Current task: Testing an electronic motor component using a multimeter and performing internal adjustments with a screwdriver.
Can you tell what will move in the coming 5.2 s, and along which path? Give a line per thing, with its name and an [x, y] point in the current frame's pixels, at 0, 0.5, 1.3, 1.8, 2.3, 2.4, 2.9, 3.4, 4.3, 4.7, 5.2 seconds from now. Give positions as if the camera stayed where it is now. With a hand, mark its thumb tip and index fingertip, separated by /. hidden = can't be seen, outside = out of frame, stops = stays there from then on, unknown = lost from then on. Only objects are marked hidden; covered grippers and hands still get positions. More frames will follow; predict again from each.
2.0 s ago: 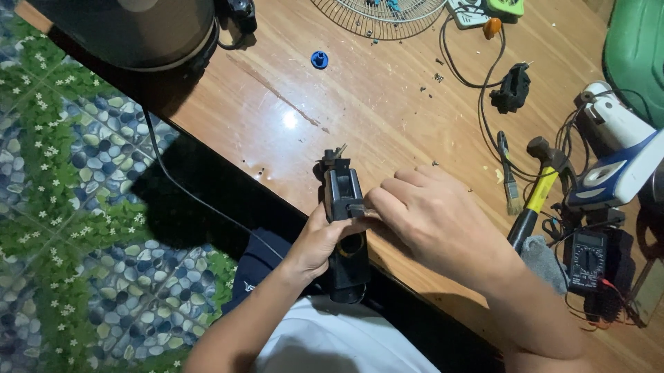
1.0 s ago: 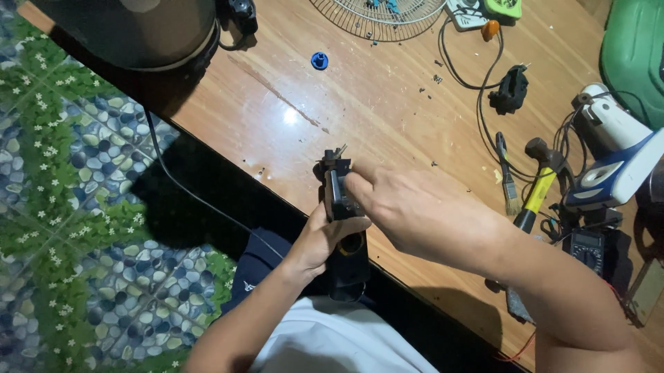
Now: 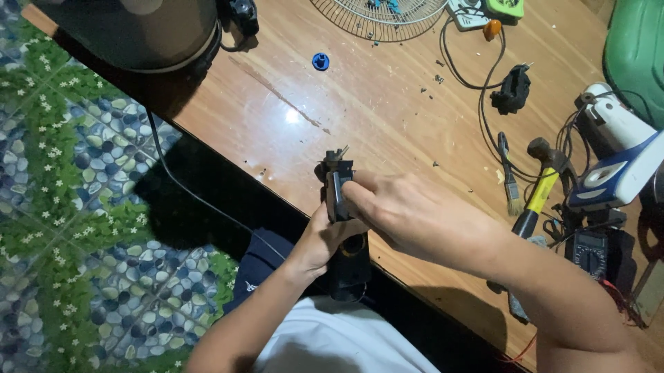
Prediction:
right hand: [376, 205]/[370, 212] [380, 204]/[372, 197] [372, 214]/[377, 211] [367, 213]/[381, 210] [363, 211]/[379, 206] [364, 211]/[372, 206] [393, 201]/[385, 203] [364, 202]/[381, 207] [371, 209]/[369, 220] [375, 204]/[370, 207] [373, 200]/[373, 206]

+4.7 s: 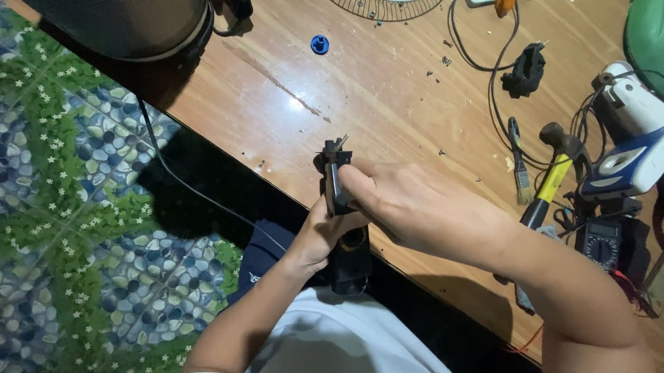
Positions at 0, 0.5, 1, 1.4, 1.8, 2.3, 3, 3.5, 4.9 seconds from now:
clear-handled screwdriver: hidden hidden hidden hidden hidden [364, 202] [355, 198] [347, 194] [356, 203]
right hand: [377, 197]/[371, 201] [375, 194]/[374, 200] [360, 195]/[366, 197] [370, 192]/[363, 196] [383, 196]/[375, 203] [366, 212]/[369, 203] [349, 211]/[348, 189] [342, 204]/[326, 180] [358, 205]/[352, 195]

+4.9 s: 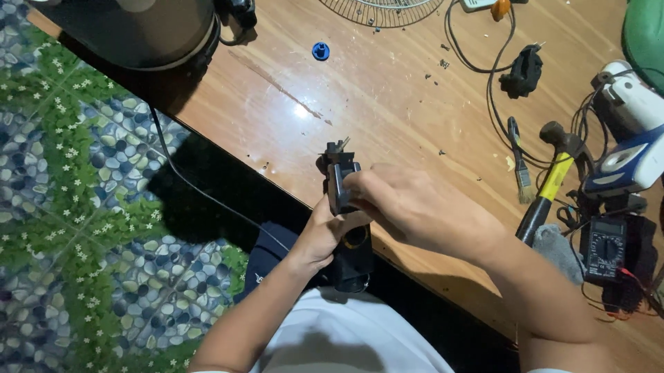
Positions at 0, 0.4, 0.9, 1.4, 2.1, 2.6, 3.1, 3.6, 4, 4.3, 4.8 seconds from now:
black plastic motor housing with yellow ring: [349, 220] [345, 218] [345, 217] [344, 218] [345, 218] [346, 218] [344, 218] [347, 217] [344, 215] [352, 201] [361, 188]
clear-handled screwdriver: [356, 197] [355, 194] [366, 197] [366, 200] [370, 211] [373, 207] [380, 205] [399, 206] [442, 201] [457, 191] [450, 190]
left hand: [372, 214]/[364, 191] [371, 207]/[363, 187] [368, 210]/[358, 192] [370, 209]/[359, 191] [369, 210]/[359, 194] [371, 208]/[359, 191] [370, 208]/[360, 191] [371, 212]/[356, 199] [369, 209]/[354, 200] [370, 188]/[361, 180] [380, 176]/[369, 167]
right hand: [358, 199]/[351, 189] [361, 203]/[371, 206] [377, 200]/[384, 199] [372, 199]/[375, 192] [367, 208]/[373, 201] [372, 206]/[375, 191] [371, 207]/[378, 196] [395, 199]/[384, 185] [441, 208]/[446, 198] [445, 192]/[456, 182] [434, 155]/[435, 149]

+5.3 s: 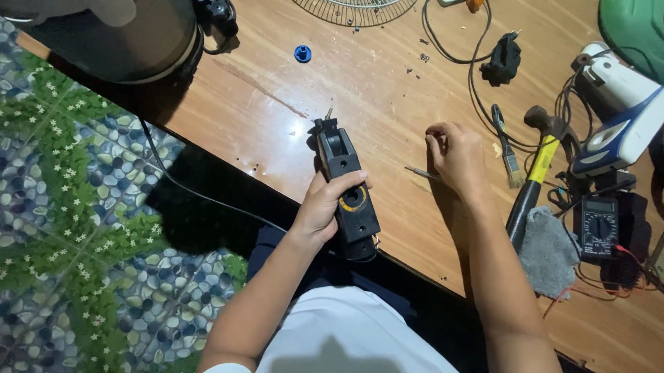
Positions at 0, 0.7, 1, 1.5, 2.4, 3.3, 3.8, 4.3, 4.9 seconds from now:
clear-handled screwdriver: [435, 178] [435, 178] [435, 178] [435, 182] [411, 227] [387, 222] [384, 218] [385, 210] [379, 214]
right hand: [427, 138]/[428, 133] [373, 226]/[370, 221] [398, 209]/[397, 203] [440, 176]/[442, 168] [436, 239]/[438, 229] [402, 233]/[391, 220] [401, 230]/[391, 216] [395, 213]/[392, 203] [388, 221]/[378, 214]

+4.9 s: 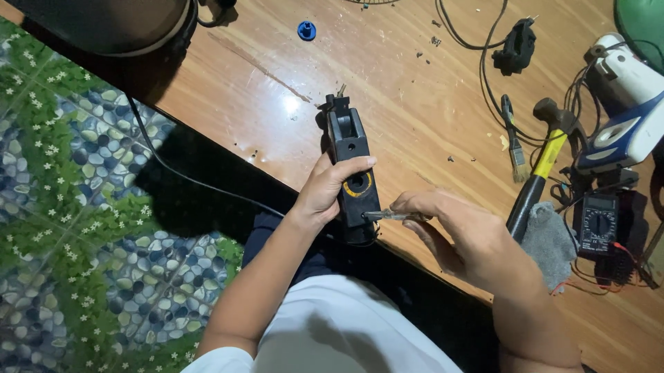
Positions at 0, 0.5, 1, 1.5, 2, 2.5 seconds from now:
clear-handled screwdriver: [398, 214] [394, 215] [393, 214] [380, 208] [372, 210] [371, 209]
right hand: [403, 219]/[394, 213] [411, 227]/[398, 212] [406, 230]/[396, 209] [387, 218]/[382, 201] [369, 216]/[397, 219] [366, 219]/[390, 214]

